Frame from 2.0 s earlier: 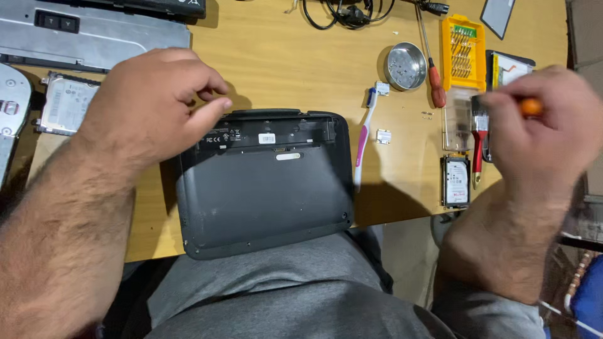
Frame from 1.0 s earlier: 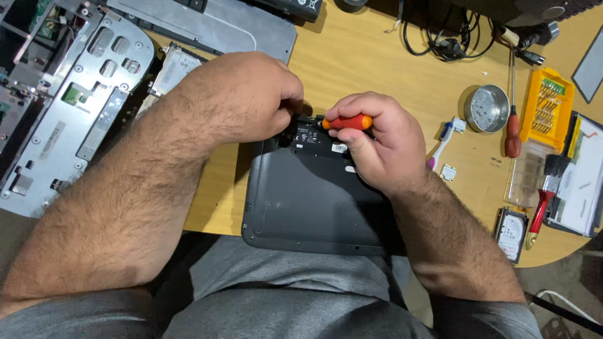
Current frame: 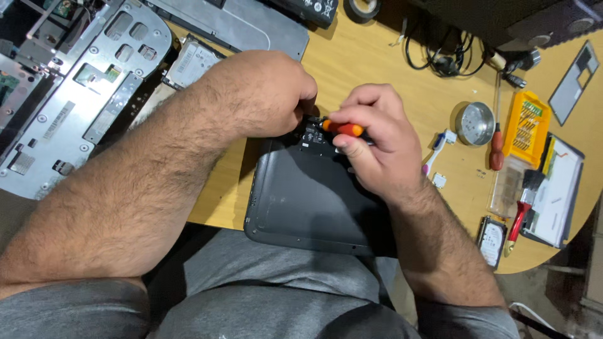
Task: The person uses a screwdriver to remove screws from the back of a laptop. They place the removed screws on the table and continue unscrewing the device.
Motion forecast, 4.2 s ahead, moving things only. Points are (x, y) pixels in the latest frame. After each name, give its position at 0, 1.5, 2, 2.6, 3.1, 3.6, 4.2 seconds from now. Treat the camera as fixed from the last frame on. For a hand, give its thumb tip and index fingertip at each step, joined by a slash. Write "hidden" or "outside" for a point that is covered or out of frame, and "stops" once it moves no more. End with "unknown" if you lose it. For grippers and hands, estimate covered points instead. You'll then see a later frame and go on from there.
left hand: (293, 112)/(304, 113) (327, 129)/(326, 123) (341, 132)/(331, 111) (336, 137)/(326, 114) (330, 129)/(318, 117) (335, 133)/(323, 121) (335, 140)/(318, 118)
right hand: (337, 135)/(332, 116) (353, 121)/(332, 113) (339, 126)/(338, 112) (340, 139)/(339, 119) (347, 134)/(332, 116) (350, 122)/(334, 115) (331, 136)/(338, 122)

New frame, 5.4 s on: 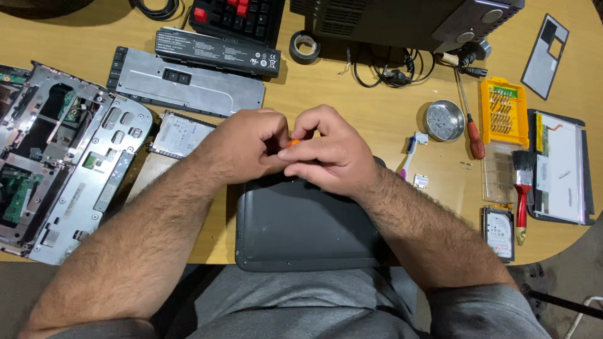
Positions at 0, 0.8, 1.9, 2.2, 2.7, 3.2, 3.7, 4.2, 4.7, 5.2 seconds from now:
red and orange precision screwdriver: (294, 144) (293, 153) (300, 151) (293, 155) (293, 157) (303, 148) hidden hidden hidden hidden
left hand: (293, 157)/(281, 147) (297, 163)/(277, 149) (271, 139)/(281, 137) (267, 143)/(278, 140) (274, 153)/(282, 146) (283, 158)/(284, 154) (291, 145)/(297, 148) (295, 142)/(305, 142) (291, 143)/(291, 146) (291, 144)/(293, 144)
right hand: (286, 168)/(280, 155) (287, 160)/(279, 147) (301, 147)/(290, 143) (294, 151)/(283, 152) (303, 152)/(290, 157) (314, 144)/(309, 147) (297, 146)/(297, 139) (305, 139)/(302, 137) (300, 144)/(300, 143) (314, 149)/(324, 149)

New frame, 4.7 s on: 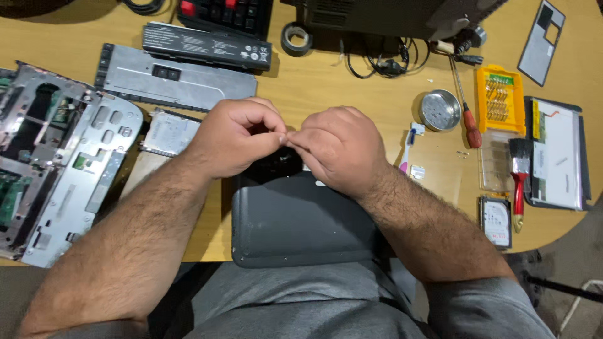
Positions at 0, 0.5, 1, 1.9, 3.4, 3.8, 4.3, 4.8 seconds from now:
red and orange precision screwdriver: hidden hidden hidden (516, 128) (325, 148) (332, 149) (309, 157) (292, 158)
left hand: (284, 137)/(284, 141) (284, 139)/(286, 139) (289, 143)/(292, 138) (284, 145)/(292, 138) (243, 115)/(257, 109) (248, 151)/(259, 142) (256, 166)/(259, 144) (244, 133)/(261, 138)
right hand: (293, 138)/(293, 137) (308, 143)/(318, 142) (442, 143)/(438, 144) (506, 133)/(492, 111) (331, 153)/(324, 132) (323, 161)/(330, 141) (308, 162)/(313, 149) (290, 163)/(292, 150)

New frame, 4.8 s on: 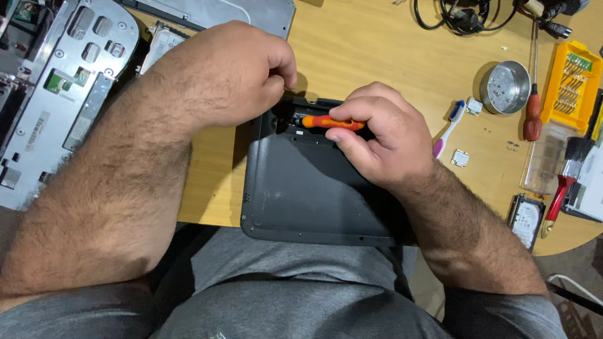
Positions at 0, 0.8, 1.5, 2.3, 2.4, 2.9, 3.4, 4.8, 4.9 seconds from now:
red and orange precision screwdriver: (332, 122) (326, 125) (302, 122) (290, 111) (291, 112) (291, 108) (290, 102) (301, 108) (299, 110)
left hand: (274, 78)/(291, 88) (265, 93)/(287, 96) (238, 94)/(263, 101) (244, 98)/(267, 96) (245, 98)/(267, 96) (278, 122)/(290, 117) (293, 130)/(282, 121) (295, 129)/(283, 110) (292, 126)/(285, 112)
right hand: (328, 128)/(334, 112) (327, 133)/(330, 120) (317, 141)/(308, 117) (287, 115)/(304, 105) (285, 125)/(309, 107) (288, 116)/(305, 101) (306, 102)/(283, 108) (310, 104)/(287, 94) (310, 104)/(286, 97)

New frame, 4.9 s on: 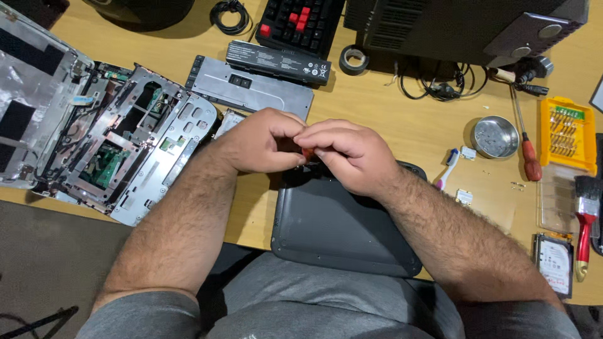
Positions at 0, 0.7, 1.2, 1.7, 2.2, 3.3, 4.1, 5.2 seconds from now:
left hand: (306, 165)/(302, 155) (310, 168)/(296, 155) (315, 170)/(304, 155) (309, 168)/(297, 155) (310, 171)/(295, 160) (319, 172)/(304, 158) (303, 156)/(294, 146) (310, 150)/(307, 148)
right hand: (316, 147)/(299, 143) (311, 156)/(298, 153) (304, 168)/(297, 159) (316, 156)/(299, 143) (319, 147)/(298, 146) (303, 164)/(296, 147) (308, 156)/(297, 142) (350, 130)/(345, 126)

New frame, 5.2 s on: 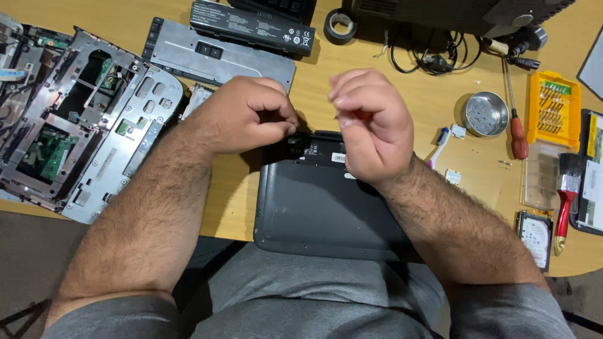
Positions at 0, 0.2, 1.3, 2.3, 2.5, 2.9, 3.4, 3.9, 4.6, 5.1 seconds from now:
red and orange precision screwdriver: hidden hidden (346, 117) (599, 178) (582, 202) outside (435, 141) (386, 147) stops
left hand: (294, 131)/(291, 128) (302, 130)/(299, 130) (310, 122)/(304, 123) (308, 127)/(310, 124) (308, 130)/(308, 126) (304, 125)/(305, 120) (296, 116)/(310, 117) (296, 127)/(306, 124) stops
right hand: (341, 109)/(335, 104) (302, 131)/(297, 123) (306, 123)/(316, 118) (578, 169)/(582, 179) (566, 196)/(566, 203) (595, 194)/(600, 190) (421, 153)/(429, 117) (374, 148)/(376, 137) (366, 155)/(378, 145) (388, 143)/(376, 135)

